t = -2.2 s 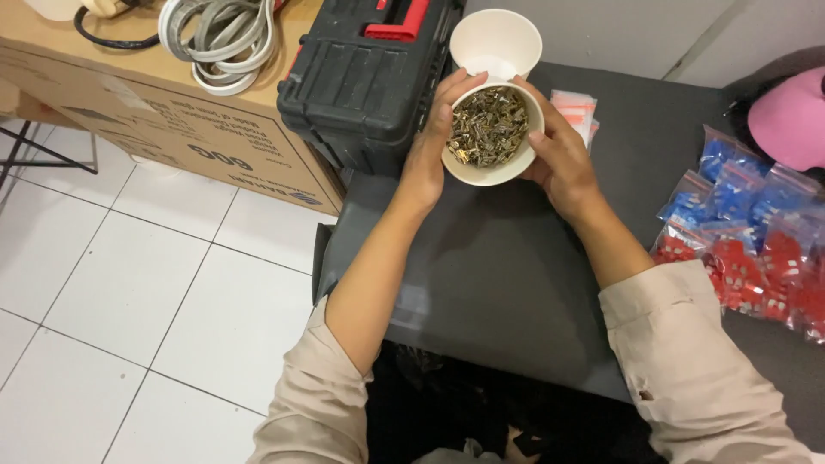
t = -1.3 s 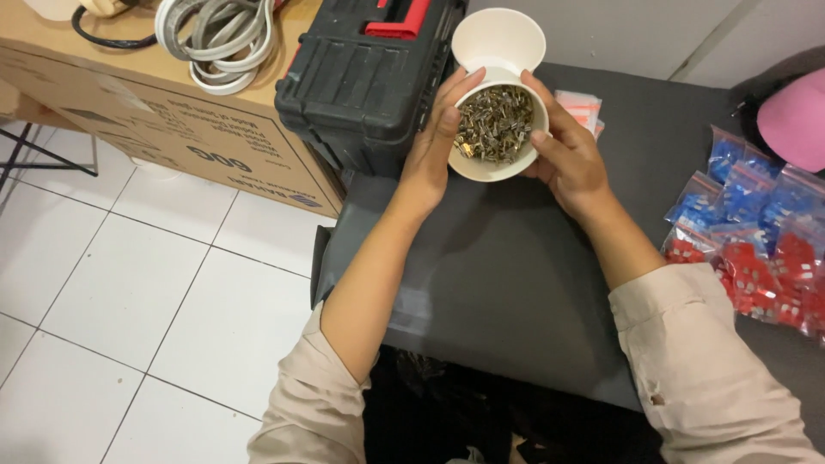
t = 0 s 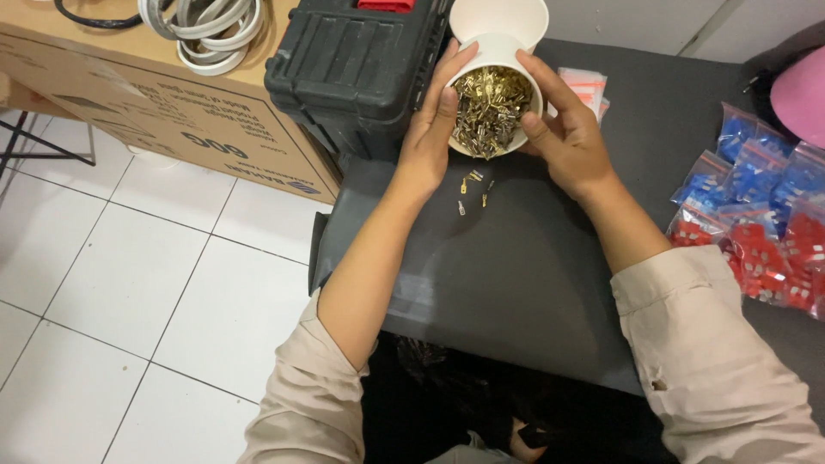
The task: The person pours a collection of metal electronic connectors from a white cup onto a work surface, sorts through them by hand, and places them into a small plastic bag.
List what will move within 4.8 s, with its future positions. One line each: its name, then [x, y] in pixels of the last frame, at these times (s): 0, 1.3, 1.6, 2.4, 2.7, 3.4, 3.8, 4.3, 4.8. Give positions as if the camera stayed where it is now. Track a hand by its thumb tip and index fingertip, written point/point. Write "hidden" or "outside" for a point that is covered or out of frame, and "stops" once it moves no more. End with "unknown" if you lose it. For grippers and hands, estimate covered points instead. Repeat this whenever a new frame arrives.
pile of gold and silver connectors: [490, 122] [487, 131] [487, 134] [487, 135] [488, 134] [489, 139] [489, 144] [490, 149] [490, 153]

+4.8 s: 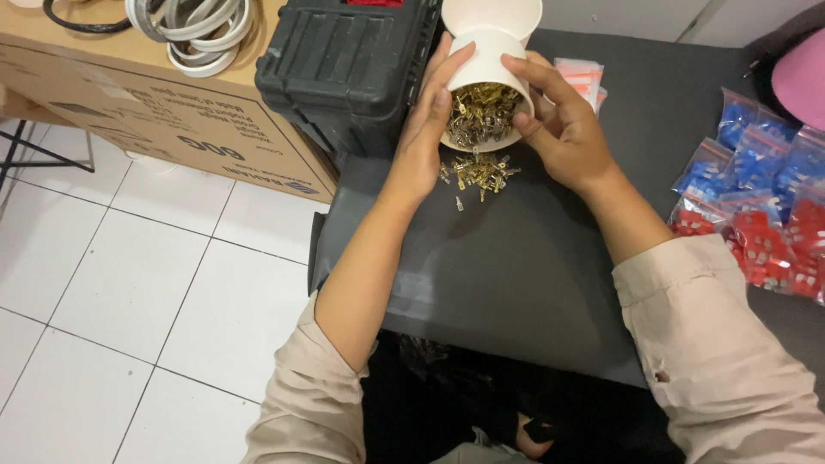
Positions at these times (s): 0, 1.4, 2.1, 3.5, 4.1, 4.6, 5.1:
white paper cup of metal connectors: [486, 93] [491, 82] [496, 80] [470, 87] [469, 74] stops
pile of gold and silver connectors: [481, 147] [478, 175] [478, 175] [478, 175] [470, 159] [450, 167] [444, 160]
left hand: [442, 91]/[471, 50] [445, 102]/[443, 37] [508, 146]/[439, 36] [487, 139]/[434, 78] [480, 205]/[441, 138] [446, 196]/[425, 155] [438, 203]/[455, 181]
right hand: [517, 113]/[508, 67] [531, 83]/[534, 38] [550, 81]/[534, 54] [520, 92]/[505, 126] [504, 175]/[492, 136] [485, 178]/[466, 128] [489, 197]/[484, 175]

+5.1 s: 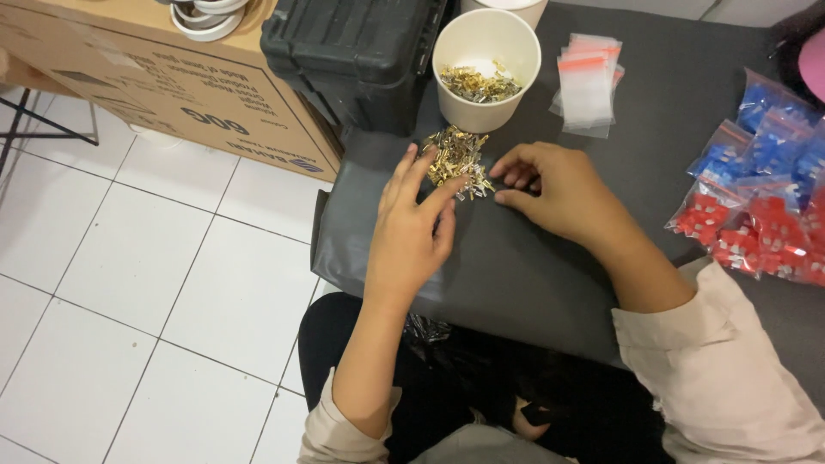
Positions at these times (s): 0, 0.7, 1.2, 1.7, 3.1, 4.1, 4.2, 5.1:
left hand: [448, 202]/[467, 180] [488, 222]/[497, 195] [484, 215]/[488, 175] [483, 213]/[480, 165] [474, 209]/[482, 195] [432, 201]/[448, 186] [431, 201]/[449, 182] [457, 201]/[472, 170]
right hand: [500, 197]/[497, 174] [504, 172]/[505, 166] [503, 187]/[500, 170] [501, 189]/[492, 170] [500, 180]/[504, 172] [483, 187]/[483, 167] [483, 184]/[479, 159] [484, 182]/[481, 167]

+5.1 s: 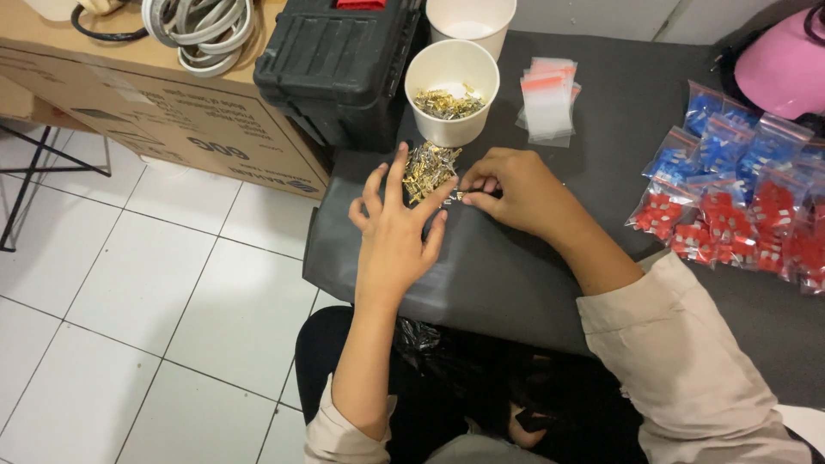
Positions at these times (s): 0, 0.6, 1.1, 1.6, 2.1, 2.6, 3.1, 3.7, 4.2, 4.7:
left hand: [441, 215]/[453, 186] [440, 216]/[452, 194] [442, 216]/[450, 181] [444, 218]/[442, 177] [449, 216]/[446, 179] [449, 221]/[441, 183] [430, 211]/[431, 192] [443, 209]/[431, 206] [437, 202]/[432, 209] [475, 222]/[463, 207]
right hand: [467, 198]/[463, 184] [468, 197]/[464, 183] [467, 196]/[463, 188] [470, 200]/[466, 191] [535, 196]/[536, 187] [590, 207]/[592, 197] [550, 201]/[543, 188] [467, 188]/[464, 184] [494, 183]/[493, 177] [514, 196]/[501, 186]

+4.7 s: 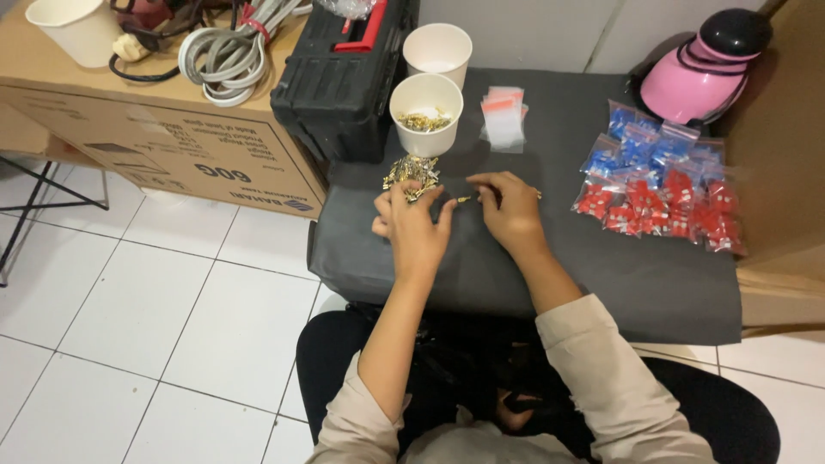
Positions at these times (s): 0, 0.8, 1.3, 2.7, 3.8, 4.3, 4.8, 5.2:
left hand: [453, 207]/[442, 195] [421, 208]/[421, 191] [416, 208]/[416, 191] [412, 213]/[408, 196] [434, 210]/[430, 196] [435, 208]/[425, 187] [433, 210]/[406, 187] [434, 210]/[408, 188]
right hand: [485, 187]/[473, 180] [465, 201]/[452, 193] [466, 203]/[454, 193] [442, 179]/[437, 178] [457, 198]/[452, 191] [454, 192]/[454, 189] [437, 185]/[429, 185] [434, 183]/[435, 182]

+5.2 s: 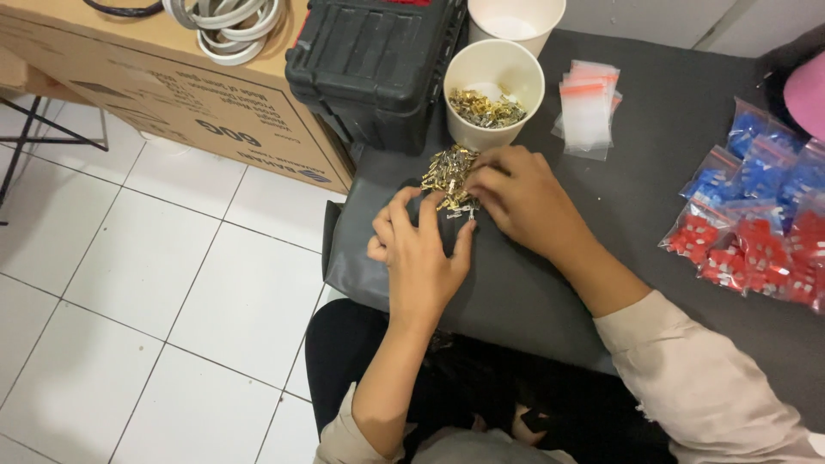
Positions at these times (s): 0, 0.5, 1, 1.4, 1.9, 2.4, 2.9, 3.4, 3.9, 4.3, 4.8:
small gold connector: hidden [490, 178] [494, 203] [502, 205] [495, 206] [498, 203] [505, 199] [512, 196] [514, 203] [514, 203] hidden
left hand: [469, 227]/[441, 198] [467, 222]/[450, 200] [484, 232]/[484, 217] [484, 232]/[481, 214] [484, 226]/[476, 219] [478, 220]/[473, 226] [464, 211]/[458, 214] [465, 206]/[459, 213] [464, 205]/[459, 211] [463, 202]/[458, 211] [446, 200]/[439, 204]
right hand: [472, 190]/[474, 188] [491, 180]/[494, 173] [511, 195]/[509, 189] [514, 200]/[508, 187] [505, 197]/[504, 195] [513, 182]/[506, 180] [485, 214]/[486, 213] [518, 185]/[514, 180] [513, 211]/[501, 196] [513, 216]/[498, 190] [509, 198]/[507, 194]

